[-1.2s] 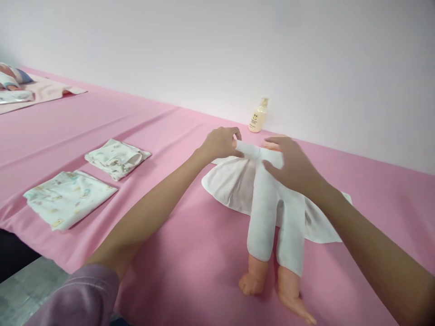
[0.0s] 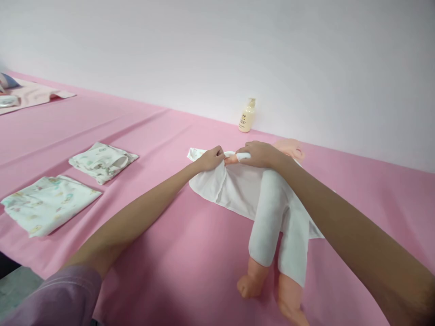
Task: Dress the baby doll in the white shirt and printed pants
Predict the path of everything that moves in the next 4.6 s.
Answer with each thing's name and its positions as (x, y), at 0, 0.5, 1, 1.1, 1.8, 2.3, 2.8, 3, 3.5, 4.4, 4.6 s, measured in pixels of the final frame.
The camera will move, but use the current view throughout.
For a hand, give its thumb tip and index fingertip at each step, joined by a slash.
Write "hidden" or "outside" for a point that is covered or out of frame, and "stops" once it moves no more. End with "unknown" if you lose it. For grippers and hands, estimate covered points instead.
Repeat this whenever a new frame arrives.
baby doll: (279, 190) (276, 187) (275, 184) (268, 181) (249, 178) (244, 177) (245, 179) (246, 168) (252, 169) (246, 171) (243, 169)
white baby shirt: (237, 188) (234, 188) (227, 187) (222, 185) (211, 181) (208, 179) (285, 210) (285, 210) (279, 211) (293, 206) (292, 205)
left hand: (222, 156)/(220, 156) (226, 156)/(222, 157) (227, 155)/(224, 156) (227, 155)/(225, 155) (228, 148)/(224, 151) (224, 146)/(226, 150) (242, 149)/(246, 142) (287, 184)/(292, 171) (287, 171)/(303, 165) (293, 180)/(282, 175) (287, 182)/(280, 178)

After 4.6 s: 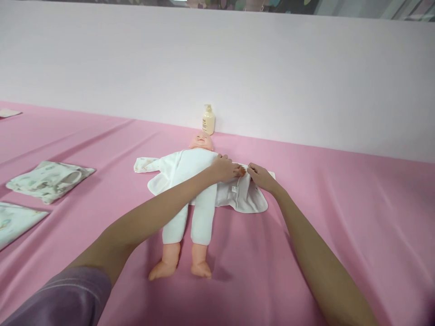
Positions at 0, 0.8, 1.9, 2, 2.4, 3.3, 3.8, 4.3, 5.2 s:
baby doll: (194, 167) (196, 164) (199, 176) (199, 176) (199, 170) stops
white baby shirt: (243, 192) (241, 192) (233, 174) (231, 172) (227, 179) (235, 177) (230, 173) (229, 174) (237, 178)
left hand: (239, 173)/(236, 171) (236, 165)/(234, 156) (223, 152)/(226, 156) (221, 151)/(224, 156) (181, 155)/(186, 152) (170, 160)/(172, 153) (180, 195)/(182, 190) (172, 186)/(171, 185) (154, 181)/(145, 174)
right hand: (248, 170)/(252, 174) (246, 172)/(253, 175) (228, 186)/(238, 192) (225, 187)/(235, 192) (241, 170)/(248, 177) (248, 168)/(245, 160) (226, 204)/(223, 199) (229, 196)/(229, 198) (262, 191)/(278, 197)

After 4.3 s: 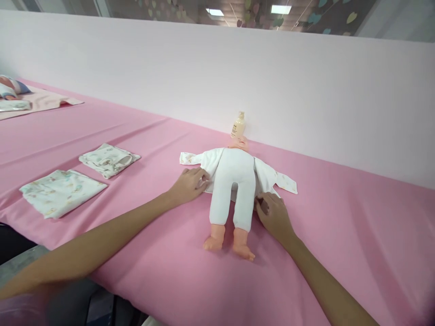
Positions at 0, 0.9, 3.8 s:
white baby shirt: (265, 178) (268, 180) (205, 181)
printed baby pants: (61, 192) (61, 192) (82, 180)
left hand: (207, 182)/(205, 180) (188, 174)/(181, 167) (53, 183)/(40, 179)
right hand: (258, 200)/(258, 203) (290, 202)/(307, 211) outside

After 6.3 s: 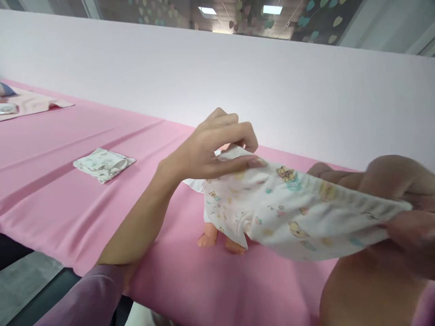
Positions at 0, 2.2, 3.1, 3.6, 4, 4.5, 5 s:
printed baby pants: (285, 208) (243, 199) (243, 181) (269, 196) (272, 192) (251, 223) (214, 245)
left hand: (262, 166)/(247, 159) (229, 185)/(230, 181) (245, 155)/(241, 149) (251, 195)/(250, 183) (262, 195)/(261, 184) (238, 232)/(246, 222) (202, 242)/(205, 232)

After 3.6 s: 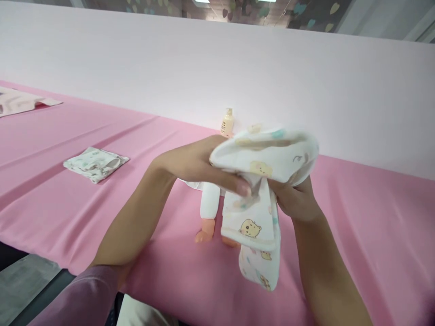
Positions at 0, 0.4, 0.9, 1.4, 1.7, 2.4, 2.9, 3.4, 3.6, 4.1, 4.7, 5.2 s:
baby doll: (211, 197) (211, 197) (211, 197) (211, 197) (211, 197) (221, 172) (226, 167) stops
printed baby pants: (262, 190) (264, 186) (244, 217) (210, 240) (208, 235) (220, 218) (221, 223) (227, 222) (226, 222) (223, 223) (217, 221) (217, 221)
left hand: (243, 190)/(243, 177) (253, 189)/(253, 178) (231, 228)/(240, 217) (198, 238)/(202, 228) (196, 235)/(201, 233) (198, 203)/(201, 200) (207, 200)/(211, 199) (235, 201)/(234, 201) (228, 215)/(226, 214) (228, 204)/(231, 205) (224, 207)/(231, 208) (218, 215)/(228, 214)
right hand: (264, 173)/(252, 170) (285, 187)/(256, 176) (252, 242)/(227, 207) (213, 237)/(209, 235) (215, 236)/(213, 227) (215, 214)/(213, 201) (234, 204)/(236, 205) (236, 223)/(229, 212) (241, 205)/(237, 203) (232, 230)/(222, 217) (229, 234)/(232, 234) (228, 228)/(228, 234)

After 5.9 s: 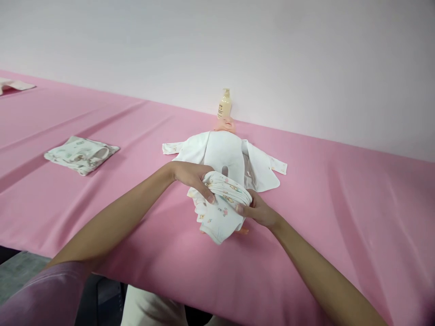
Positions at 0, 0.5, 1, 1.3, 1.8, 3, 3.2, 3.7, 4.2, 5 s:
printed baby pants: (220, 205) (224, 206) (225, 204) (226, 202) (229, 222) (237, 207) (235, 203) (236, 207) (234, 204) (231, 200)
left hand: (209, 206)/(221, 201) (211, 209)/(216, 206) (208, 219)/(219, 213) (201, 224)/(221, 214) (232, 216)/(232, 212) (234, 214)/(235, 191) (231, 202)/(234, 190) (235, 198)/(235, 196) (232, 206)/(232, 194) (217, 202)/(209, 196)
right hand: (233, 209)/(227, 210) (239, 203)/(234, 212) (238, 223)/(231, 221) (231, 223)/(226, 214) (234, 227)/(240, 239) (244, 216)/(240, 201) (249, 204)/(239, 191) (251, 195)/(241, 194) (250, 202)/(240, 196) (256, 174)/(248, 184)

